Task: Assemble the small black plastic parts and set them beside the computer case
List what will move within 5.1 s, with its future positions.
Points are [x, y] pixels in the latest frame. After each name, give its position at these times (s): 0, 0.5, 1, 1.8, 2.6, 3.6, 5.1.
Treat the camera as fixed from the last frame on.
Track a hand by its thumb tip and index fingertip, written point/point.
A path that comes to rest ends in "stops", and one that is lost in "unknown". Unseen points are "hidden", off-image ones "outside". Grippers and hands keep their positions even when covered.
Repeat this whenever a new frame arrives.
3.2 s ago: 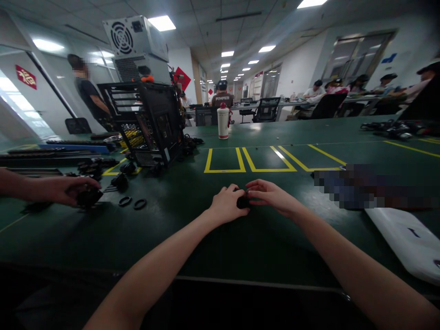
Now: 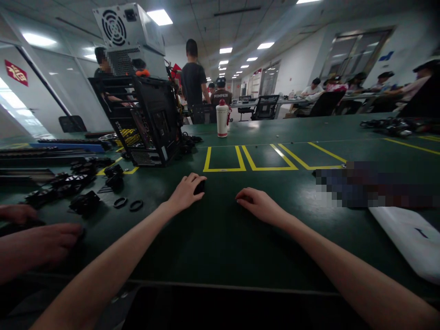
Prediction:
round black plastic part: [200, 187] [232, 198] stops
left hand: [203, 193]/[207, 178] [241, 210]/[242, 187] [239, 210]/[240, 185] [240, 210]/[230, 196] stops
right hand: [240, 202]/[236, 200] [239, 200]/[236, 191] [240, 197]/[238, 191] [241, 200]/[237, 191] [241, 199]/[239, 192] stops

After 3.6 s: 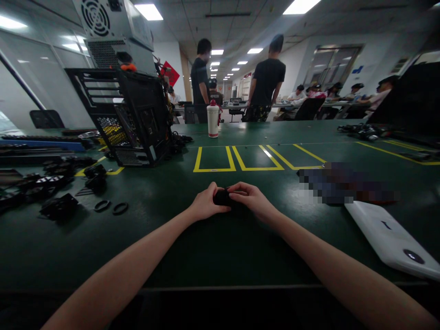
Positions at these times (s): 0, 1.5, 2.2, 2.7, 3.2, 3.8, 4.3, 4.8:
left hand: [230, 210]/[220, 197] [233, 210]/[222, 197] [238, 208]/[230, 184] stops

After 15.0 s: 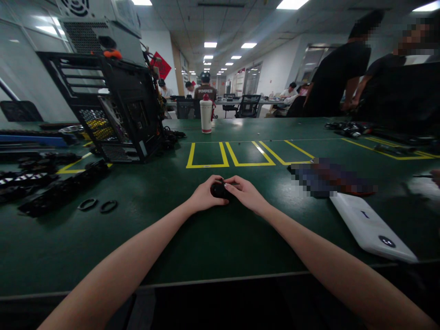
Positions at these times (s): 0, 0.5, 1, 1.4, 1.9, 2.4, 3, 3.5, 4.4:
left hand: [228, 203]/[225, 180] [228, 203]/[224, 180] [228, 203]/[225, 180] [228, 203]/[224, 180] [228, 204]/[225, 180] [228, 204]/[225, 180] [227, 203]/[225, 180] [227, 202]/[224, 180] [225, 200]/[221, 172]
right hand: [226, 187]/[224, 184] [228, 185]/[222, 181] [226, 190]/[224, 184] [226, 188]/[223, 184] [227, 191]/[225, 182] [227, 191]/[225, 185] [228, 195]/[225, 182] [228, 197]/[225, 184] [233, 195]/[230, 179]

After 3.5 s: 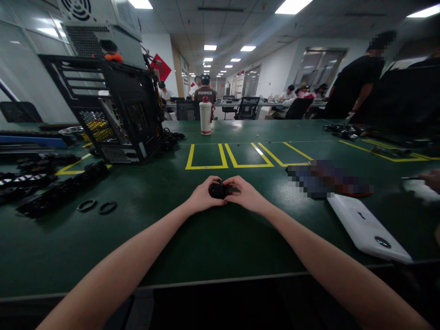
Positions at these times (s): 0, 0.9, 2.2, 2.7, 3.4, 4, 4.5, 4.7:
angular black plastic part: hidden hidden hidden outside [187, 205] [220, 186] stops
left hand: [226, 203]/[223, 181] [223, 201]/[219, 174] [110, 236]/[121, 231] [15, 250]/[26, 242] [189, 209]/[192, 196] [229, 197]/[224, 175] [226, 199]/[227, 178] [226, 197]/[223, 172]
right hand: [227, 199]/[224, 185] [231, 196]/[229, 181] [238, 181]/[234, 176] [238, 182]/[234, 178] [224, 193]/[220, 187] [225, 187]/[221, 185] stops

